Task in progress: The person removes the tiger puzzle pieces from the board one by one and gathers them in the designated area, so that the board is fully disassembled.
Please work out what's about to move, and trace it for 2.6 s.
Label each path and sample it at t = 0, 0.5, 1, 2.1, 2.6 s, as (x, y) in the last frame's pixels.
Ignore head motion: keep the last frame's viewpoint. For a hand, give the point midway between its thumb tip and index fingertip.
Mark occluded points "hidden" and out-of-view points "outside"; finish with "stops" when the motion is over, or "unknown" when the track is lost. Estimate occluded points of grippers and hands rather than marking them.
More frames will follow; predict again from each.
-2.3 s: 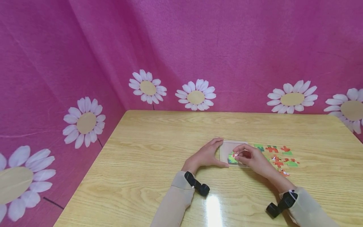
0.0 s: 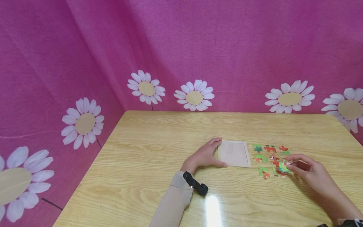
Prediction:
green and yellow puzzle piece: (284, 166) (292, 170) (298, 173) (296, 175) (296, 175)
right hand: (283, 159) (291, 163) (297, 165) (294, 168) (294, 168)

